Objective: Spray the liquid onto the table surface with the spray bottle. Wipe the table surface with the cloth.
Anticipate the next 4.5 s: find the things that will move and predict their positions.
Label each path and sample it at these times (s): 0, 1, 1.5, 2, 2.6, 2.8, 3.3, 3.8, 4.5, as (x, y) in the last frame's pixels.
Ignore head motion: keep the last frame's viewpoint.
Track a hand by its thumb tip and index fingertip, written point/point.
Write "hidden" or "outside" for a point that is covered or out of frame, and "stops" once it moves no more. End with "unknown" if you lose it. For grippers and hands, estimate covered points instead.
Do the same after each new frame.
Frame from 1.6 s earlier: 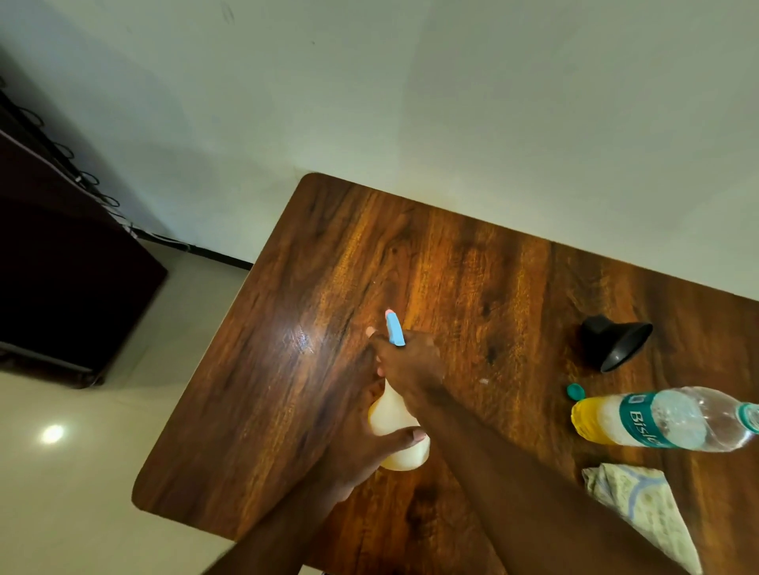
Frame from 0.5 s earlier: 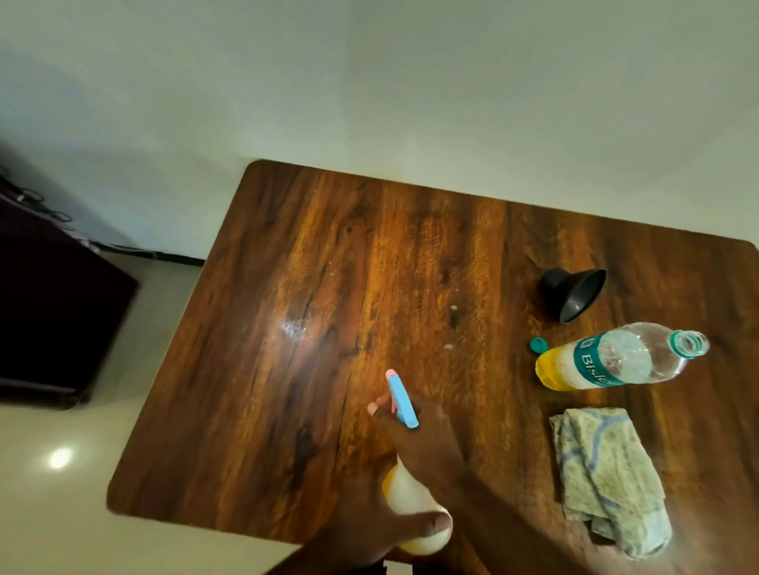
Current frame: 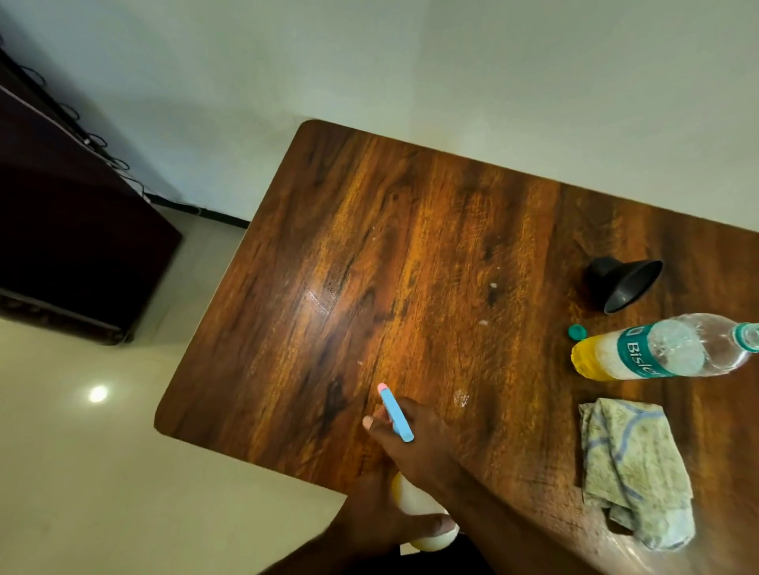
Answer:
spray bottle with blue and pink trigger: (417, 496) (445, 413) (529, 447) (601, 475) (670, 463) stops
pale patterned cloth with blue stripes: (637, 471) (637, 471) (637, 471) (637, 471) (637, 471) (679, 441) (726, 483) outside (498, 421)
left hand: (451, 522)/(413, 448) (475, 441)/(455, 387) unknown
right hand: (367, 416)/(383, 421) (412, 335)/(422, 350) unknown

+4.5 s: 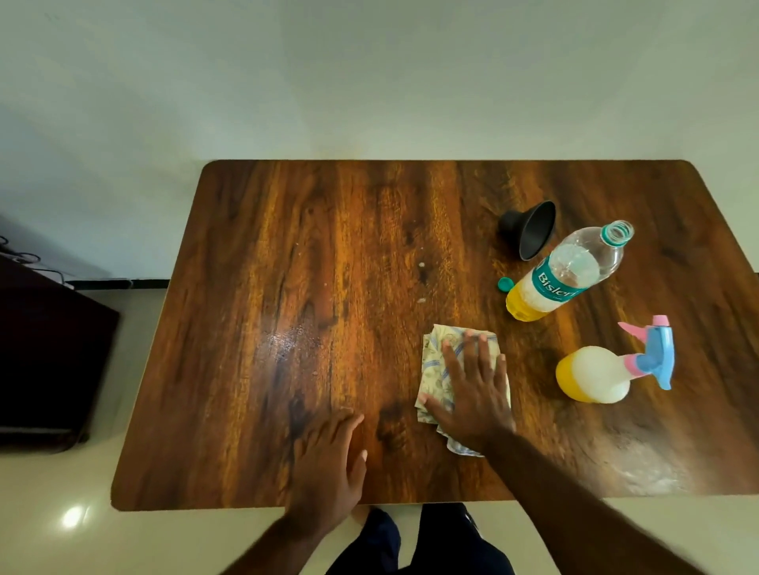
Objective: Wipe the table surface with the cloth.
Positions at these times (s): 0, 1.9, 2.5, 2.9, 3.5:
pale patterned cloth with blue stripes: (460, 385) (424, 234) (360, 278) (351, 380) (365, 320)
left hand: (368, 451)/(361, 415) (315, 343)/(272, 323) (272, 356)/(233, 340) (256, 366)/(221, 348) (170, 381)/(135, 379)
right hand: (423, 390)/(453, 340) (388, 234)/(409, 200) (318, 287)/(328, 242) (327, 403)/(319, 357) (310, 309)/(323, 273)

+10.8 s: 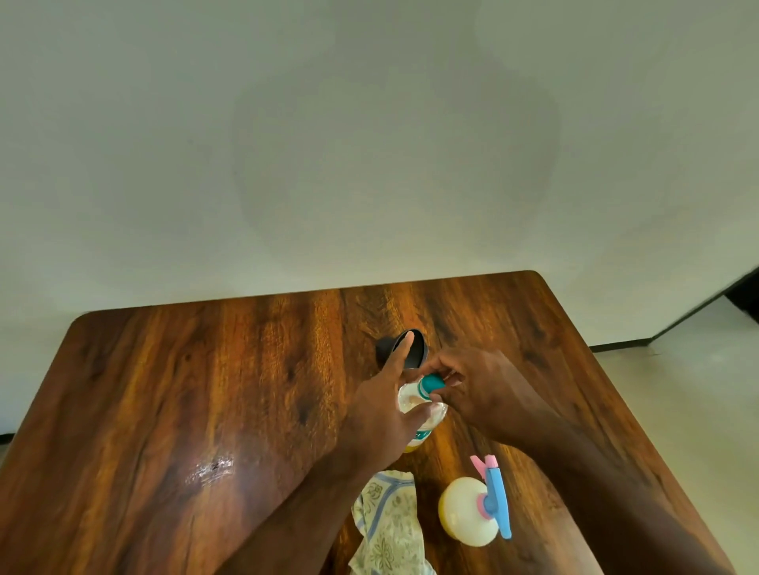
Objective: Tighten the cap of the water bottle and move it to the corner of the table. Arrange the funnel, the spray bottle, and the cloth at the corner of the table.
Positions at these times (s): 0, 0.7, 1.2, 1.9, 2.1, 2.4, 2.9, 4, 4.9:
spray bottle with blue and pink trigger: (472, 509) (472, 509) (472, 509) (472, 509) (472, 509) (472, 509) (472, 509) hidden (491, 481)
clear Bisleri water bottle: (421, 413) (416, 416) (413, 430) (413, 422) (413, 422) (413, 422) (453, 382) (521, 255) (521, 255)
teal bottle cap: (433, 383) (428, 384) (429, 385) (429, 386) (429, 386) (429, 386) (464, 346) (545, 218) (545, 218)
left hand: (439, 404)/(407, 331) (438, 402)/(403, 338) (433, 408)/(400, 346) (423, 429)/(395, 352) (393, 470)/(367, 393) (385, 470)/(365, 396) (474, 389)/(446, 345) (531, 269)/(506, 233) (494, 506)/(481, 445)
right hand: (428, 386)/(420, 368) (416, 395)/(421, 367) (415, 390)/(436, 378) (410, 407)/(441, 364) (414, 416)/(454, 373) (411, 448)/(443, 407) (466, 377)/(473, 338) (539, 255)/(559, 230) (501, 505)/(501, 452)

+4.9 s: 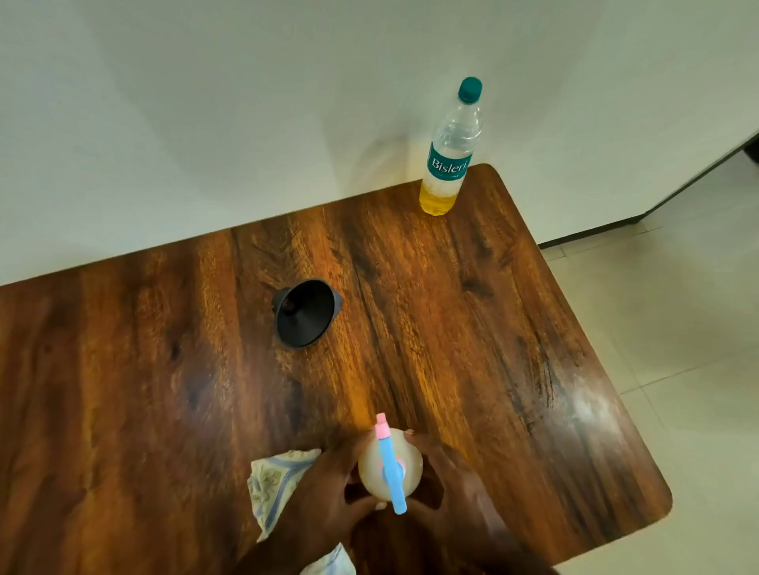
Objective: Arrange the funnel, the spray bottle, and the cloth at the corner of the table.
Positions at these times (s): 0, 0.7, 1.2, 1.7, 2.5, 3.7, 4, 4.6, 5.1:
spray bottle with blue and pink trigger: (390, 466) (444, 244) stops
pale patterned cloth with blue stripes: (291, 504) (291, 504) (291, 504) (291, 504) (291, 504) (339, 492) (417, 361) (426, 322) (407, 356)
black funnel: (306, 312) (306, 312) (306, 312) (309, 295) (393, 232) stops
left hand: (392, 495)/(380, 426) (440, 269)/(425, 229) (303, 254)/(289, 237) (288, 308)/(285, 311) (339, 241)/(325, 216) (296, 474)/(291, 462) (378, 351)/(361, 340) (400, 317)/(381, 303) (378, 362)/(364, 337)
right hand: (396, 497)/(408, 427) (453, 266)/(458, 250) (397, 324)/(407, 308) (345, 290)/(344, 278) (406, 268)/(408, 268) (355, 505)/(381, 485) (452, 345)/(460, 338) (447, 304)/(466, 284) (424, 348)/(431, 326)

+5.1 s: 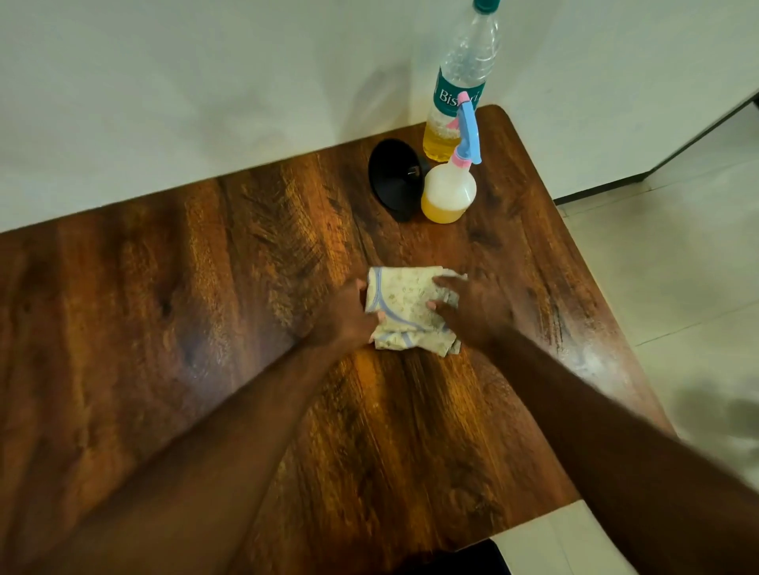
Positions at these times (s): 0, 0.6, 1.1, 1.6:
pale patterned cloth with blue stripes: (413, 309) (378, 479) (431, 341) (453, 246)
left hand: (383, 314)/(367, 289) (346, 472)/(333, 423) (394, 339)/(389, 297) (416, 259)/(397, 221)
right hand: (432, 299)/(438, 278) (402, 508)/(416, 463) (453, 347)/(461, 324) (471, 250)/(485, 222)

